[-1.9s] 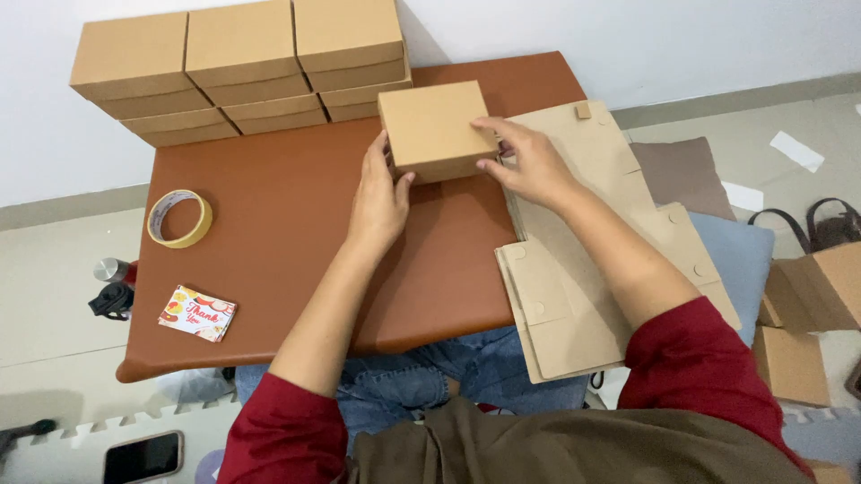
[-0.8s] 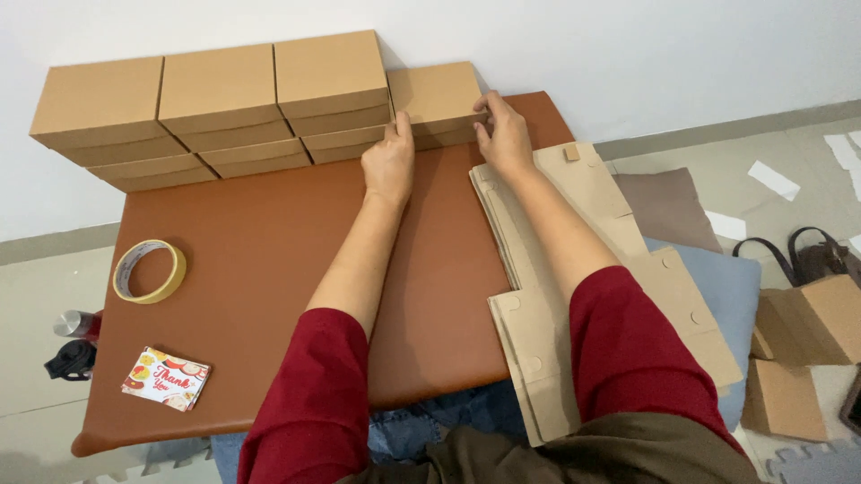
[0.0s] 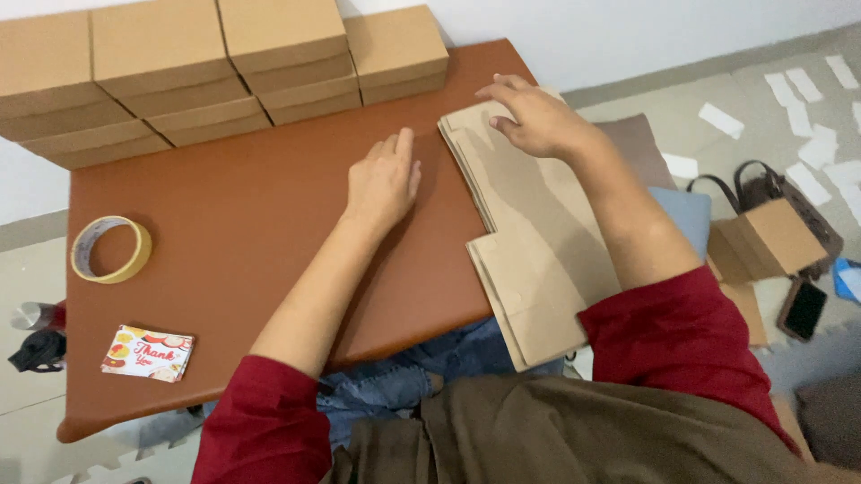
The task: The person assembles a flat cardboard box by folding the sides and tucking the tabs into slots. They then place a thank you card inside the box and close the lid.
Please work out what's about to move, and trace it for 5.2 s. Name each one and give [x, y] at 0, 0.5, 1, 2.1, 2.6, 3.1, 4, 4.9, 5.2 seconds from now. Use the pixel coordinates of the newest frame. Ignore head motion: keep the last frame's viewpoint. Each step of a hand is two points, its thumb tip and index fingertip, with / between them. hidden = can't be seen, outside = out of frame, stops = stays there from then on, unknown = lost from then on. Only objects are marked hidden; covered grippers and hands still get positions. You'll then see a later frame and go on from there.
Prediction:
die-cut cardboard box blank: [554, 222] [559, 213] [562, 216] [563, 222] [555, 214] [553, 207] [439, 235] [351, 295] [322, 263]
left hand: [414, 168]/[405, 148] [534, 372]/[538, 321] [529, 378]/[538, 319] [552, 336]/[548, 336] [555, 324]/[552, 329] [532, 297]/[529, 300] [239, 370]/[227, 365] [188, 445]/[187, 450] [218, 394]/[215, 400]
right hand: [495, 120]/[480, 97] [557, 357]/[554, 312] [560, 367]/[557, 327] [631, 326]/[609, 308] [659, 291]/[646, 288] [594, 335]/[609, 317] [605, 363]/[706, 300] [403, 440]/[393, 425] [426, 332]/[427, 301]

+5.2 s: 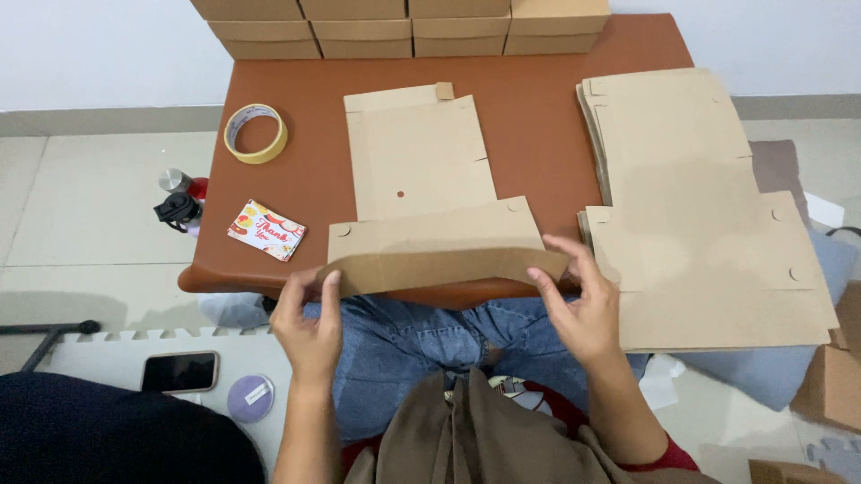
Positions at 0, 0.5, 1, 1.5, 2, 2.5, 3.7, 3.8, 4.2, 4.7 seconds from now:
die-cut cardboard box blank: [425, 199] [439, 183] [436, 183] [436, 177] [437, 196] [441, 220] [451, 201] [442, 203] [434, 211] [439, 206]
left hand: [334, 270]/[330, 275] [365, 248]/[376, 220] [336, 235]/[346, 205] [394, 253]/[391, 222] [408, 300]/[401, 238] [361, 251]/[351, 240] [383, 183]/[338, 146] [395, 187]/[360, 147] [446, 222]/[439, 183] [447, 223]/[445, 188]
right hand: [534, 275]/[546, 242] [508, 263]/[492, 242] [362, 301]/[377, 238] [427, 301]/[434, 249] [467, 303]/[479, 239] [524, 295]/[509, 286] [462, 265]/[460, 240] [448, 278]/[446, 249] [507, 224]/[503, 199] [515, 231]/[536, 202]

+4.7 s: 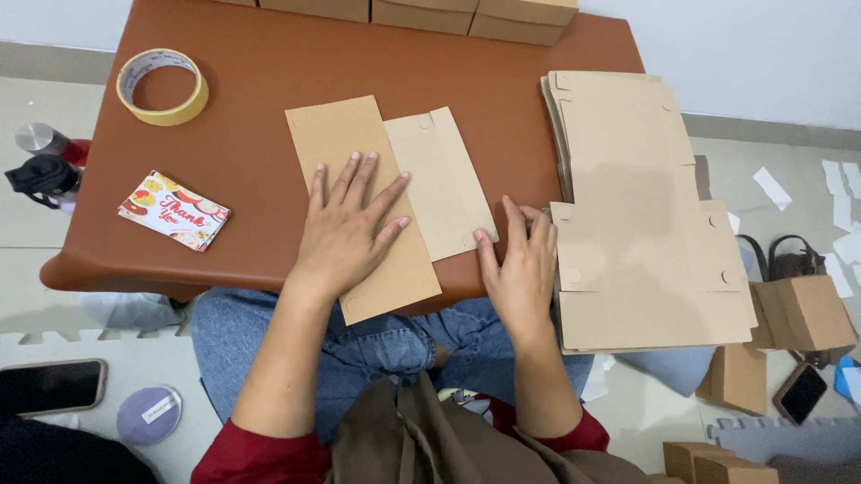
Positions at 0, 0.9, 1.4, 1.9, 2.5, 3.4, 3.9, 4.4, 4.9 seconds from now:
die-cut cardboard box blank: [400, 199] [383, 199] [380, 207] [384, 201] [385, 204] [405, 197] [377, 194] [369, 191] [369, 196]
left hand: [409, 219]/[406, 179] [410, 222]/[402, 176] [405, 223]/[412, 197] [427, 244]/[421, 218] [351, 237]/[338, 213] [318, 242]/[315, 199] [349, 235]/[336, 173] [391, 240]/[383, 197] [387, 242]/[378, 198]
right hand: [482, 232]/[504, 202] [412, 163]/[420, 148] [436, 238]/[443, 204] [453, 223]/[460, 225] [464, 217]/[467, 212] [518, 196]/[528, 160] [389, 253]/[369, 210] [422, 284]/[433, 236] [401, 142]/[401, 113]

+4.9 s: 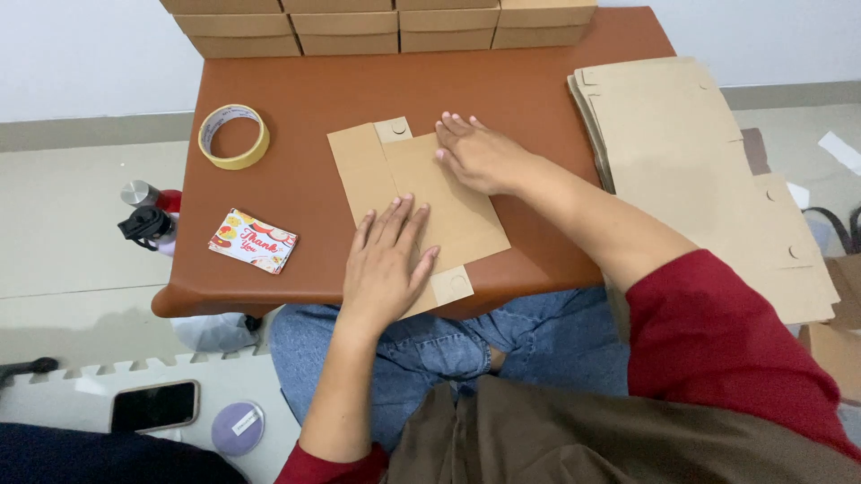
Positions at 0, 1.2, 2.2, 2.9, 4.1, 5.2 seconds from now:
die-cut cardboard box blank: [417, 208] [429, 186] [453, 149] [443, 180] [436, 184] [475, 177]
left hand: [439, 249]/[427, 209] [394, 233]/[428, 200] [396, 240]/[415, 229] [496, 290]/[484, 244] [467, 291]/[470, 251] [436, 312]/[355, 287]
right hand: [441, 156]/[438, 129] [527, 170]/[536, 167] [552, 220]/[541, 214] [523, 297]/[520, 274] [466, 295]/[467, 254] [527, 278]/[501, 269]

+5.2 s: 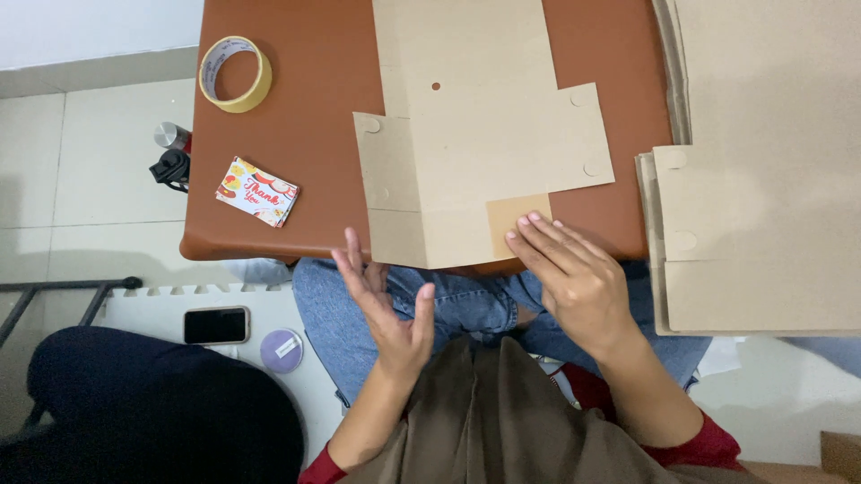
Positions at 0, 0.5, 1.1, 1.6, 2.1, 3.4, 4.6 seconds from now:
die-cut cardboard box blank: [478, 124] [480, 120] [481, 121] [475, 118] [475, 119] [465, 124] [466, 190]
left hand: [425, 281]/[333, 252] [444, 264]/[437, 237] [467, 257]/[455, 212] [456, 237]/[348, 186] [455, 229]/[406, 167] [460, 167]/[448, 127] [438, 183]/[426, 143]
right hand: [534, 250]/[505, 236] [527, 259]/[504, 240] [515, 261]/[507, 243] [535, 225]/[583, 176] [541, 205]/[590, 149] [489, 152]/[495, 114] [495, 185]/[510, 144]

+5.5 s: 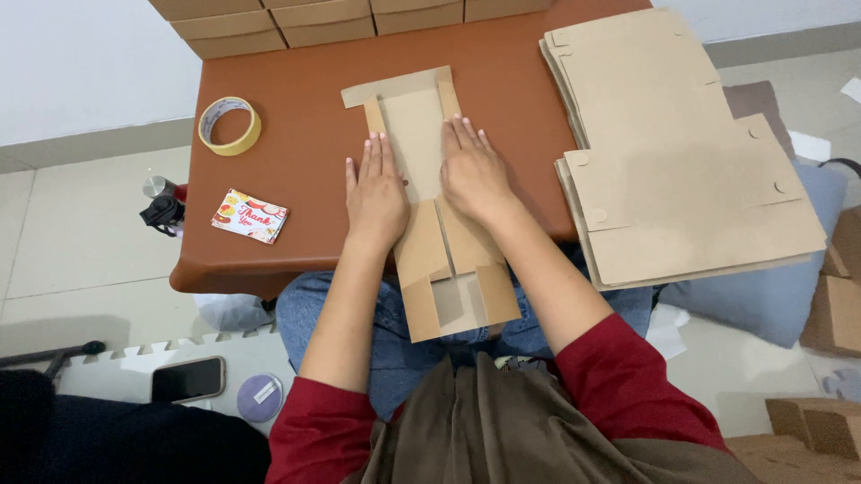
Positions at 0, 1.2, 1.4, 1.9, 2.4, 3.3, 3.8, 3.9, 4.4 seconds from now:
die-cut cardboard box blank: [430, 202] [440, 205] [441, 205] [455, 204] [376, 145] [388, 177] [379, 173] [378, 171] [372, 172]
left hand: [400, 176]/[384, 139] [400, 107]/[379, 80] [359, 102]/[373, 81] [368, 93]/[369, 96] [213, 107]/[214, 99] [438, 202]/[446, 187] [464, 213]/[470, 214] [465, 209]/[468, 215] [467, 208]/[465, 220]
right hand: [449, 164]/[447, 128] [413, 109]/[440, 74] [419, 91]/[442, 67] [423, 67]/[435, 79] [448, 46]/[447, 51] [525, 203]/[528, 201] [487, 194]/[489, 192] [483, 193]/[486, 192] [476, 196]/[482, 195]

